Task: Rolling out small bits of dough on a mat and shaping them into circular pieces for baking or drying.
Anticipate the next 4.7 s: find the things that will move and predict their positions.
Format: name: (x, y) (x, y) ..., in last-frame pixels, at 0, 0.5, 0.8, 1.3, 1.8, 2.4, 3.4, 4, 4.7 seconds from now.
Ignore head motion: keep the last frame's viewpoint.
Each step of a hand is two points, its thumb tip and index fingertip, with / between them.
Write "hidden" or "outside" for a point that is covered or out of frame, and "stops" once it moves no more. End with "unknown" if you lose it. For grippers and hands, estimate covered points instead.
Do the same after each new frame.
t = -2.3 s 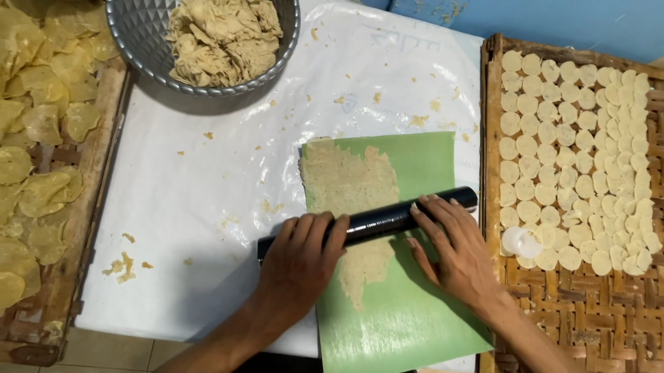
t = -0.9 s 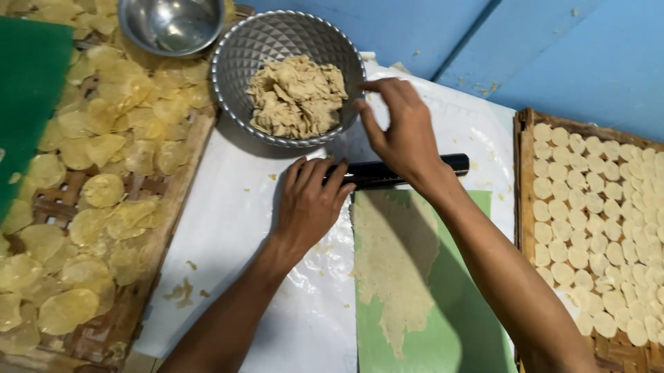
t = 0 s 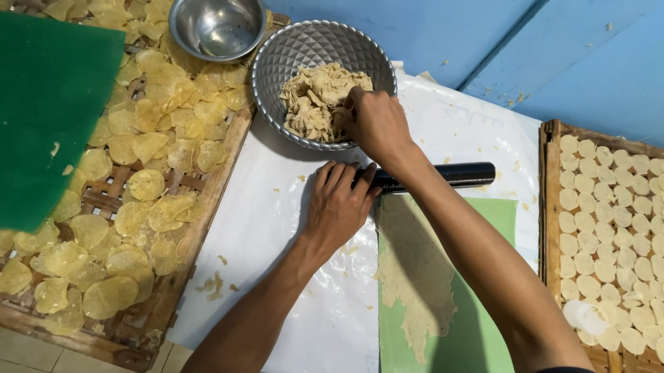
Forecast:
black rolling pin: (407, 178) (409, 179) (410, 179) (411, 182) (407, 168) (429, 158) (438, 158) (434, 161) (440, 163)
small pinch of dough: hidden hidden hidden (348, 90) (465, 182) (427, 205) (424, 207) stops
left hand: (370, 191)/(371, 172) (367, 197)/(366, 186) (377, 193)/(370, 176) (375, 193)/(376, 169) (380, 191)/(369, 165) (390, 193)/(370, 167) stops
right hand: (346, 118)/(351, 112) (332, 123)/(331, 115) (316, 127)/(322, 123) (345, 97)/(344, 86) (457, 189)/(462, 169) (430, 219)/(428, 214) (444, 203)/(438, 200) (440, 204)/(434, 201) (434, 226)/(424, 209)

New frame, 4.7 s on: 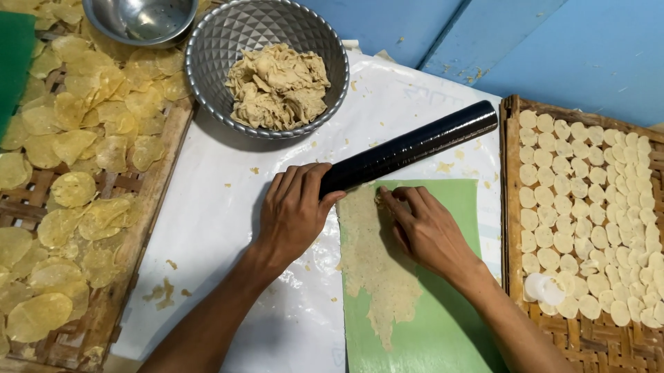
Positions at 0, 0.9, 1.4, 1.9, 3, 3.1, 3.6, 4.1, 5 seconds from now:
black rolling pin: (395, 154) (393, 157) (396, 187) (387, 205) (395, 219) (391, 218) (386, 220) (389, 223) (378, 183)
left hand: (346, 193)/(328, 166) (343, 197)/(330, 177) (354, 212)/(342, 185) (362, 227)/(359, 197) (370, 243)/(365, 213) (366, 238)/(362, 206) (373, 246)/(349, 202) (374, 240)/(348, 197) (340, 187)/(327, 164)
right hand: (395, 218)/(384, 202) (395, 203)/(389, 198) (418, 216)/(413, 199) (409, 204)/(405, 172) (411, 217)/(410, 180) (411, 213)/(410, 176) (409, 214)/(410, 174) (408, 214)/(411, 174) (396, 129)/(406, 103)

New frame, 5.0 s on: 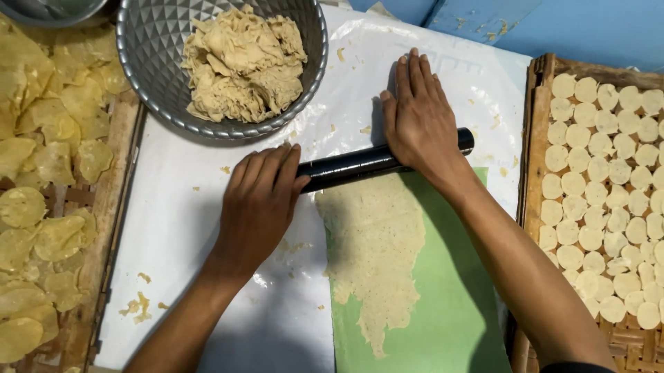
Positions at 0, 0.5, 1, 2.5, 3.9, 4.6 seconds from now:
black rolling pin: (361, 164) (339, 158) (336, 149) (345, 145) (362, 141) (393, 164)
thin dough scrap: hidden (372, 160) (354, 153) (415, 191) (419, 196) (426, 197)
left hand: (311, 174)/(296, 146) (312, 181)/(288, 150) (293, 161)/(281, 159) (315, 184)/(289, 154) (319, 185)/(303, 177) (338, 206)/(322, 182)
right hand: (386, 96)/(401, 59) (415, 84)/(403, 78) (369, 149)/(370, 136) (424, 187)/(426, 172) (423, 201)/(429, 189) (438, 197)/(435, 191)

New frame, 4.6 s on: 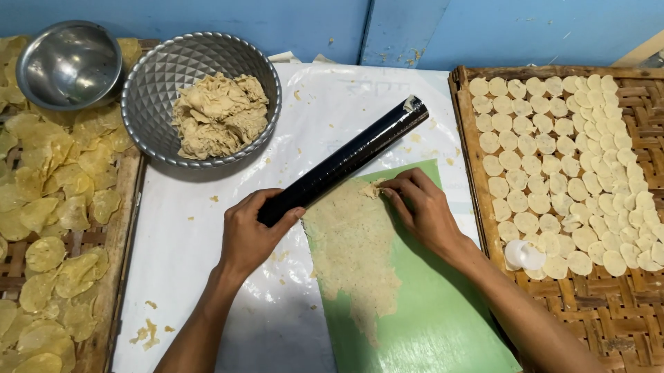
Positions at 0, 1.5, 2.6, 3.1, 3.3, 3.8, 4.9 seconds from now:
black rolling pin: (338, 168) (349, 192) (340, 171) (331, 167) (329, 166) (330, 166) (323, 169)
thin dough strip: hidden hidden hidden (374, 153) (374, 153) (364, 159) (351, 149)
left hand: (299, 210)/(283, 194) (321, 218)/(296, 177) (299, 188)/(287, 165) (300, 185)/(281, 168) (298, 181)/(279, 174) (283, 162)/(272, 180) (261, 161)/(267, 196)
right hand: (385, 190)/(383, 185) (370, 176)/(366, 146) (359, 125)/(364, 96) (396, 100)/(377, 108) (388, 140)/(373, 133) (385, 154)/(373, 154) (362, 153)/(356, 145)

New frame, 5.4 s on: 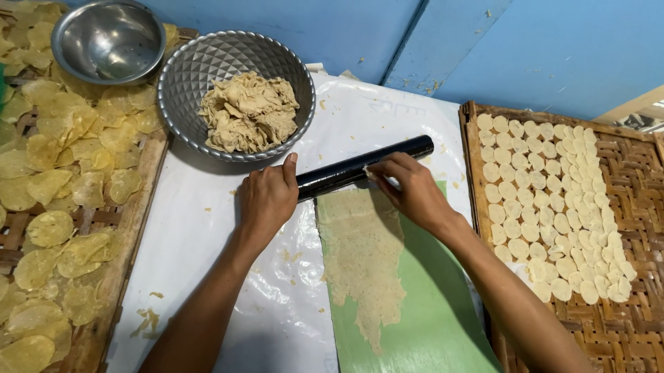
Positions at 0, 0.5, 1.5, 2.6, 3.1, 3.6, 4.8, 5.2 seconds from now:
black rolling pin: (348, 172) (350, 171) (367, 173) (371, 210) (362, 207) (361, 188) (348, 171) (349, 176)
thin dough strip: (370, 173) (403, 210) (400, 209) hidden hidden hidden hidden hidden
left hand: (293, 157)/(288, 190) (292, 158)/(287, 189) (332, 194)/(330, 166) (349, 226)/(331, 180) (350, 236)/(328, 189) (331, 214)/(317, 177) (290, 172)/(279, 188) (295, 177)/(280, 190)
right hand: (378, 177)/(374, 172) (408, 215)/(404, 207) (405, 214)/(403, 211) (412, 192)/(407, 166) (395, 175)/(396, 150) (392, 134)/(397, 108) (407, 194)/(406, 189) (413, 225)/(416, 221)

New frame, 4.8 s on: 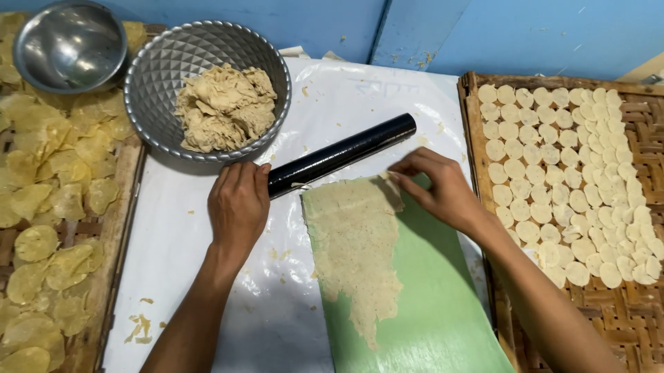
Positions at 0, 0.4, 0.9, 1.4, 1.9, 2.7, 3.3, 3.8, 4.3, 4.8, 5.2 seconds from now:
black rolling pin: (330, 159) (331, 164) (325, 161) (322, 159) (330, 169) (322, 171) (354, 202) (334, 208) (343, 242) (344, 246) (342, 202)
light green plastic mat: (394, 276) (394, 276) (394, 276) (394, 276) (394, 276) (395, 276) (359, 282) stops
left hand: (267, 164)/(259, 181) (273, 169)/(262, 184) (268, 164)/(252, 181) (267, 164)/(251, 177) (267, 167)/(275, 168) (292, 209)/(267, 175) (314, 229)/(307, 193) (327, 235)/(303, 186) (346, 313)/(319, 262) (347, 288)/(328, 246) (352, 208)/(308, 167)
right hand: (392, 179)/(391, 174) (404, 210)/(408, 206) (343, 192)/(336, 179) (335, 180)/(329, 172) (401, 208)/(401, 202) (414, 179)/(414, 168) (453, 137)/(427, 139) (372, 174)/(372, 142) (396, 257)/(400, 210) (384, 241)/(387, 201) (359, 189)/(361, 155)

